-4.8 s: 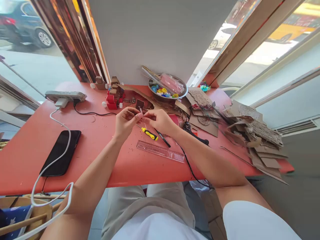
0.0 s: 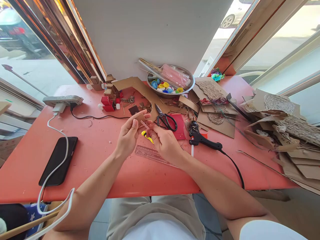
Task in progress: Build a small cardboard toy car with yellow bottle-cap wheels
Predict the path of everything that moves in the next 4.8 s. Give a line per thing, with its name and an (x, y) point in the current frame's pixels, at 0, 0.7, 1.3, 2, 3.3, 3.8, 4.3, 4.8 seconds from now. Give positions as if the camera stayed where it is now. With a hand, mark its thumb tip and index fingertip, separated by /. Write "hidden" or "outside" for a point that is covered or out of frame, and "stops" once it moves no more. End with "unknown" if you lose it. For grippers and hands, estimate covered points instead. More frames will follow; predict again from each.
small folded cardboard car body: (134, 111) (135, 112) (139, 116) (140, 115) (141, 127) (146, 128) (145, 126) (143, 128)
left hand: (138, 118)/(146, 113) (142, 125)/(153, 116) (149, 130)/(159, 122) (151, 132)/(162, 120) (137, 126)/(146, 112) (145, 135)/(148, 119) (151, 136)/(150, 118) (154, 137)/(148, 124)
right hand: (147, 131)/(145, 137) (142, 129)/(150, 140) (146, 126)/(151, 136) (146, 125)/(153, 137) (147, 130)/(150, 141) (151, 131)/(150, 136) (150, 131)/(149, 135) (150, 130)/(155, 139)

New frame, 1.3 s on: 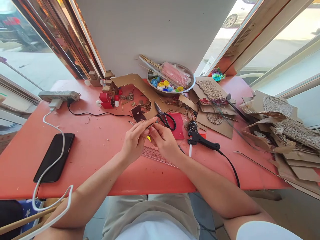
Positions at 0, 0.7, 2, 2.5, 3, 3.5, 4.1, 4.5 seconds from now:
small folded cardboard car body: (138, 114) (138, 113) (140, 125) (144, 126) (144, 125) (142, 126) (147, 126) (147, 128)
thin pink straw: (142, 121) (144, 118) (142, 125) (144, 127) (145, 126) (142, 128) (147, 128) (147, 130)
left hand: (148, 128)/(158, 120) (150, 131)/(161, 119) (136, 124)/(145, 110) (143, 133)/(147, 117) (150, 135)/(149, 117) (152, 135)/(147, 123) (147, 136)/(151, 117) (147, 138)/(151, 120)
right hand: (144, 125)/(149, 135) (144, 123)/(151, 135) (146, 129)/(148, 139) (149, 129)/(148, 135) (148, 130)/(147, 133) (149, 128)/(154, 137) (151, 127)/(157, 136) (149, 128)/(157, 138)

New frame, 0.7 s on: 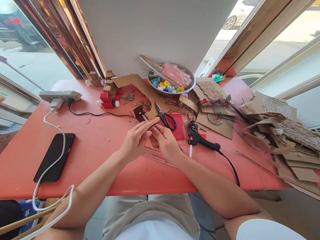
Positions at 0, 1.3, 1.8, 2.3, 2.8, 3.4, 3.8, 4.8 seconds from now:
small folded cardboard car body: (139, 113) (141, 125) (145, 126) (145, 125) (143, 126) (149, 126) stops
thin pink straw: (145, 118) (143, 125) (145, 127) (146, 126) (143, 128) (148, 128) stops
left hand: (151, 131)/(162, 119) (137, 124)/(146, 110) (145, 133)/(148, 118) (151, 135)/(150, 117) (153, 136)/(148, 123) (148, 136)/(152, 117) (148, 138)/(152, 120) (148, 131)/(153, 118)
right hand: (146, 123)/(152, 135) (147, 129)/(149, 139) (150, 129)/(149, 135) (149, 130)/(148, 134) (150, 128)/(154, 138) (152, 127)/(158, 136) (151, 128)/(158, 139) (156, 129)/(152, 135)

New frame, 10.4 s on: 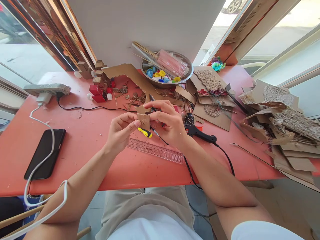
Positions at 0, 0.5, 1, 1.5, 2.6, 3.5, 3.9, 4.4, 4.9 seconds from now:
small folded cardboard car body: (143, 119) (145, 123) (142, 123) (145, 124) (146, 127) (144, 123) stops
left hand: (144, 121)/(139, 122) (147, 120)/(142, 125) (146, 121)/(142, 125) (148, 121)/(142, 129) (148, 126)/(146, 130) (146, 121)/(142, 128) stops
right hand: (146, 118)/(141, 124) (147, 121)/(143, 128) (143, 122)/(143, 124) (146, 122)/(141, 131) (143, 127)/(143, 131) (146, 123)/(141, 128) (148, 123)/(143, 128) (148, 123)/(141, 129) (142, 125)/(140, 130)

